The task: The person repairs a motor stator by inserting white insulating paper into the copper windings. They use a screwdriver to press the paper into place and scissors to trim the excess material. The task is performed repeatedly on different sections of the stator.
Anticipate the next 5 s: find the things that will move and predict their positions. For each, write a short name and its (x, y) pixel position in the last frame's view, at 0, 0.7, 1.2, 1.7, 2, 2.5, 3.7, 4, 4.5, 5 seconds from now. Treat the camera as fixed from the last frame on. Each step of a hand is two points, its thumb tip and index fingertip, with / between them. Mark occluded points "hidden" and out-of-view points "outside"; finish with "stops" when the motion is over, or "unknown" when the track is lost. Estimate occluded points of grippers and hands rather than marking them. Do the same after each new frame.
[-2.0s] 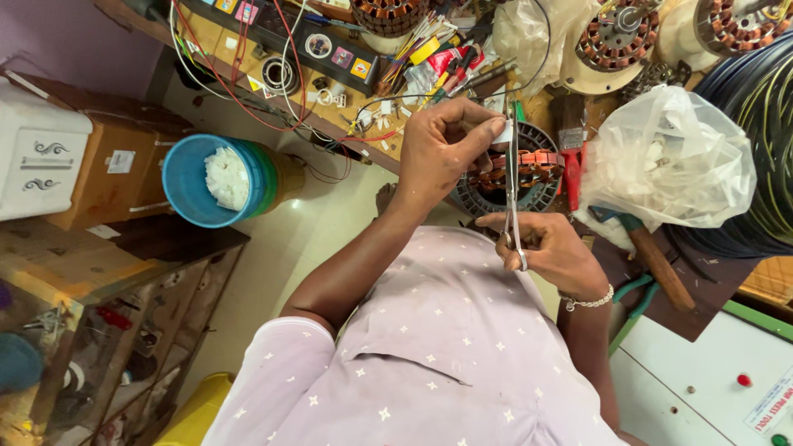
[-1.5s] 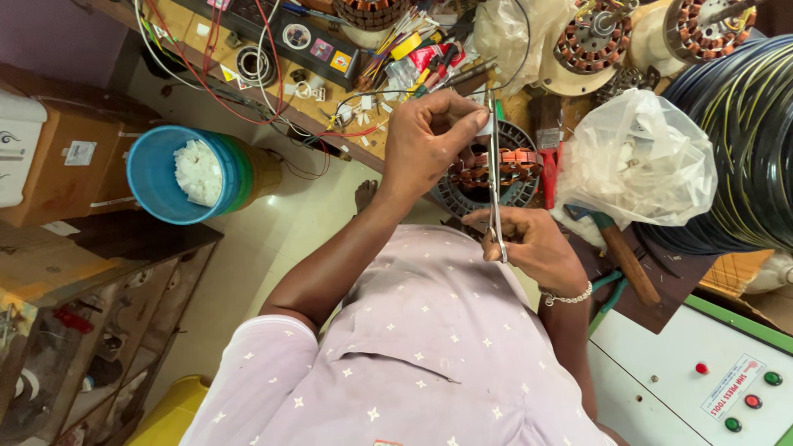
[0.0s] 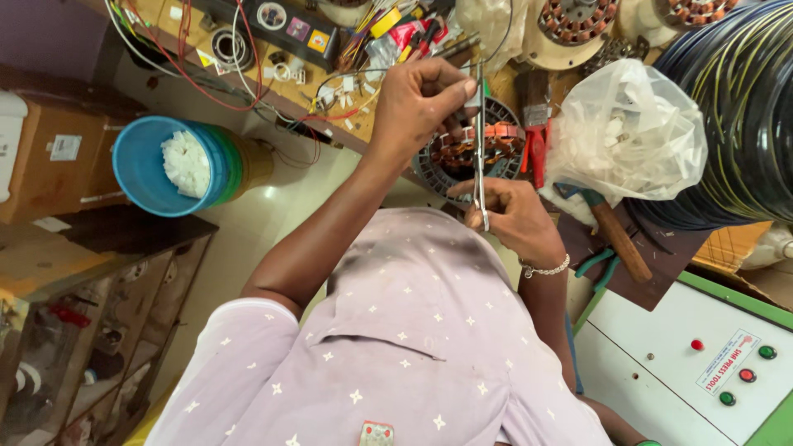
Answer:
steel scissors: (480, 146) (600, 87) (606, 71) hidden outside (545, 184) (551, 202) (546, 202) (550, 205) (554, 195)
small white insulating paper piece: (472, 97) (482, 154) (474, 165) (482, 213) (469, 186) (512, 177) (570, 160) stops
left hand: (474, 85)/(475, 89) (480, 139)/(477, 141) (474, 163)/(483, 149) (481, 205)/(488, 154) (469, 181)/(477, 165) (511, 167)/(517, 157) (569, 151)/(570, 149) (566, 149)/(567, 149) (572, 153)/(570, 153) (573, 147)/(569, 148)
right hand: (460, 219)/(455, 195) (542, 132)/(536, 109) (564, 111)/(550, 86) unknown

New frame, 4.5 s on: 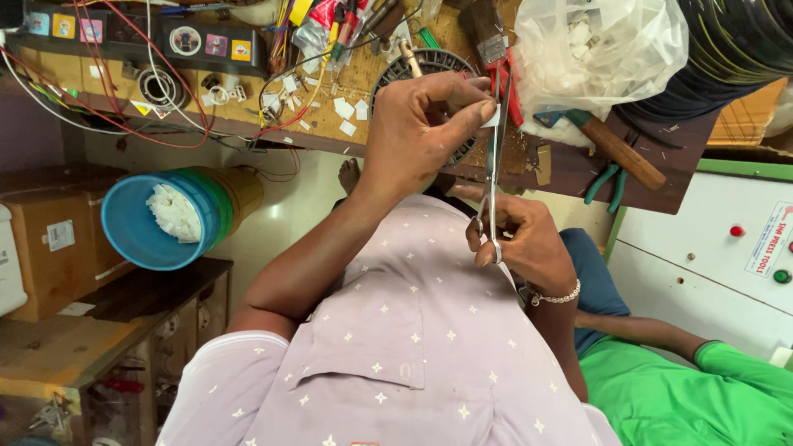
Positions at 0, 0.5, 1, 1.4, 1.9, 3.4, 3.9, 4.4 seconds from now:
steel scissors: (493, 167) (492, 156) (493, 155) (495, 138) hidden hidden hidden hidden
small white insulating paper piece: (491, 116) (485, 113) (484, 105) (407, 144) (384, 152) (419, 150) (426, 157) (416, 176)
left hand: (483, 108)/(484, 108) (481, 102)/(480, 104) (481, 91)/(480, 96) (392, 141)/(395, 139) (373, 150)/(375, 145) (415, 171)/(405, 151) (414, 174)/(408, 160) (408, 181)/(410, 180)
right hand: (472, 263)/(463, 204) (466, 255)/(461, 190) (462, 245)/(465, 193) (483, 175)/(508, 156) (501, 119)/(499, 102) (426, 149)/(432, 149) (436, 151)/(441, 150) (423, 176)/(428, 175)

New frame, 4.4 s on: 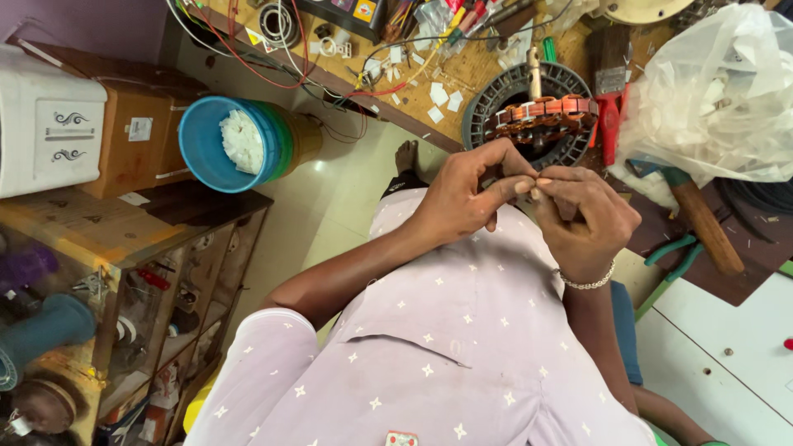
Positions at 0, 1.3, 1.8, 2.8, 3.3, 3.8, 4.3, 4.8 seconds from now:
small white insulating paper piece: (535, 181) (550, 204) (567, 181) (563, 191) (594, 152) (583, 145) (589, 149) (581, 141)
copper-wound stator with shaft: (543, 116) (543, 116) (543, 116) (545, 135) (560, 139) (567, 134) stops
left hand: (528, 183)/(526, 182) (544, 213)/(550, 189) (550, 190)/(571, 151) (548, 147)/(573, 108) (562, 159)/(595, 121) (571, 155)/(598, 123) (569, 157)/(600, 123) (571, 156)/(598, 117)
right hand: (539, 183)/(550, 183) (564, 199)/(565, 196) (581, 185)/(581, 181) (574, 186)/(581, 186) (601, 154)/(613, 155) (596, 150)/(605, 150) (597, 149)/(604, 151) (591, 152)/(596, 142)

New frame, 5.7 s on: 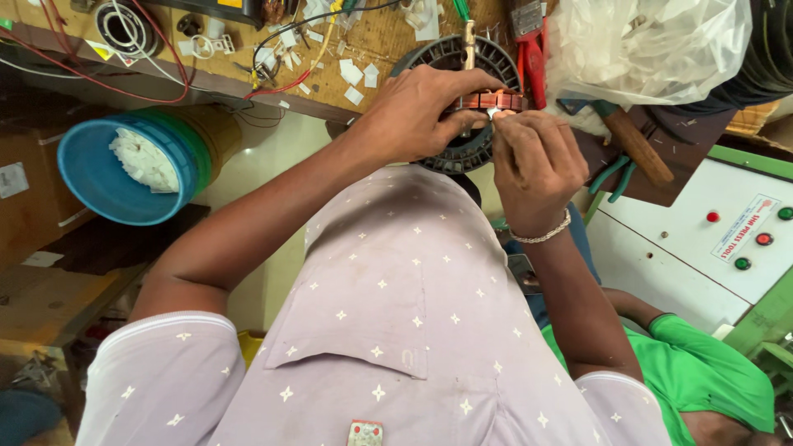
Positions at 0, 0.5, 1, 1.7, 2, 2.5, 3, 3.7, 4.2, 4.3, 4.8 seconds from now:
small white insulating paper piece: (492, 113) (493, 104) (511, 107) (484, 103) (481, 131) (488, 118) (495, 104) hidden hidden hidden hidden
copper-wound stator with shaft: (477, 103) (477, 95) (491, 104) (472, 103) (474, 123) (458, 134) (480, 112) (481, 105) (481, 106) (477, 106) (473, 109)
left hand: (482, 121)/(498, 80) (481, 116)/(496, 73) (504, 125)/(500, 66) (481, 108)/(472, 74) (477, 137)/(470, 96) (478, 167)/(461, 137) (479, 134)/(473, 90) (489, 123)/(501, 75) (490, 128)/(497, 88) (489, 128)/(497, 91) (478, 123)/(481, 85)
right hand: (499, 118)/(504, 119) (499, 115)/(496, 109) (503, 118)/(527, 72) (483, 111)/(498, 72) (479, 135)/(497, 99) (470, 162)/(486, 136) (523, 142)/(561, 79) (478, 142)/(512, 99) (504, 134)/(507, 119) (505, 124)/(507, 117) (494, 109)/(507, 116)

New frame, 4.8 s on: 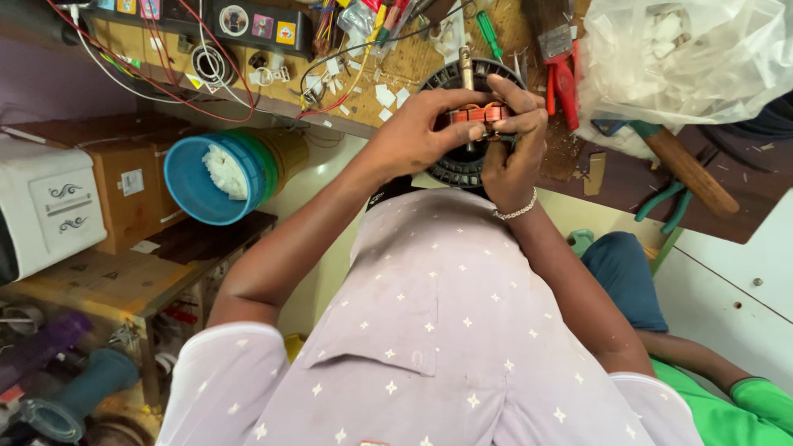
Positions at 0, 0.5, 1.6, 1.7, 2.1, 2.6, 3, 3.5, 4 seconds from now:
steel scissors: hidden hidden (545, 174) (593, 193) (496, 168) (483, 153) (482, 154) (479, 151) (644, 109)
copper-wound stator with shaft: (473, 116) (459, 128) stops
small white insulating paper piece: hidden hidden (381, 100) (379, 92) (491, 107) (474, 106) (473, 106) (467, 106) (493, 112)
left hand: (479, 129)/(485, 97) (400, 143)/(392, 97) (376, 102)/(374, 88) (375, 93)/(377, 83) (482, 98)/(487, 85) (468, 96)/(472, 95) (467, 96)/(469, 94) (462, 94)/(465, 93) (479, 117)/(480, 112)
right hand: (496, 118)/(505, 122) (540, 132)/(548, 117) (519, 205)/(538, 182) (526, 217)/(534, 194) (471, 247)/(463, 196) (467, 233)/(456, 196) (465, 235)/(454, 197) (462, 232)/(455, 209) (503, 151)/(529, 107)

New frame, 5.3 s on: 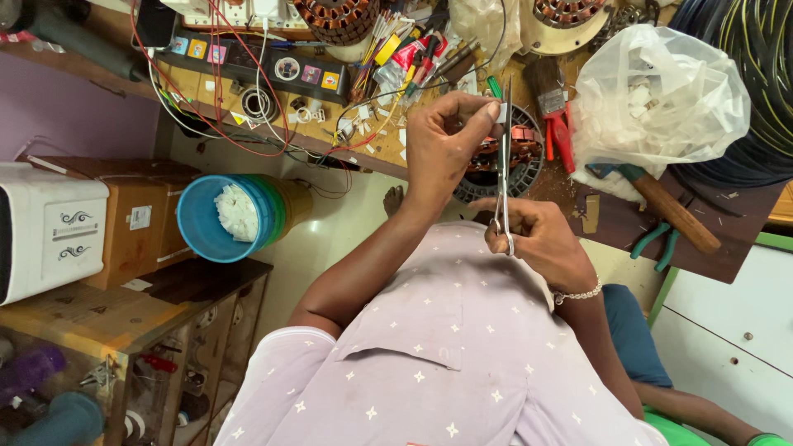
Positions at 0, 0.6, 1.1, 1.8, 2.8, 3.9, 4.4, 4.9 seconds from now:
steel scissors: (506, 167) (524, 177) (533, 182) (599, 194) stops
small white insulating paper piece: (501, 113) (487, 106) (509, 175) (561, 204) (585, 191) (579, 197) (544, 208) (544, 200)
left hand: (491, 109)/(497, 107) (476, 106)/(483, 99) (499, 171)/(506, 167) (550, 198)/(549, 196) (574, 189)/(574, 187) (549, 197)/(551, 190) (531, 201)/(527, 202) (532, 201)/(530, 199)
right hand: (488, 241)/(475, 209) (504, 234)/(498, 216) (525, 211)/(534, 199) (571, 213)/(582, 207) (597, 198)/(595, 191) (574, 213)/(590, 207) (553, 221)/(570, 214) (561, 210)/(560, 203)

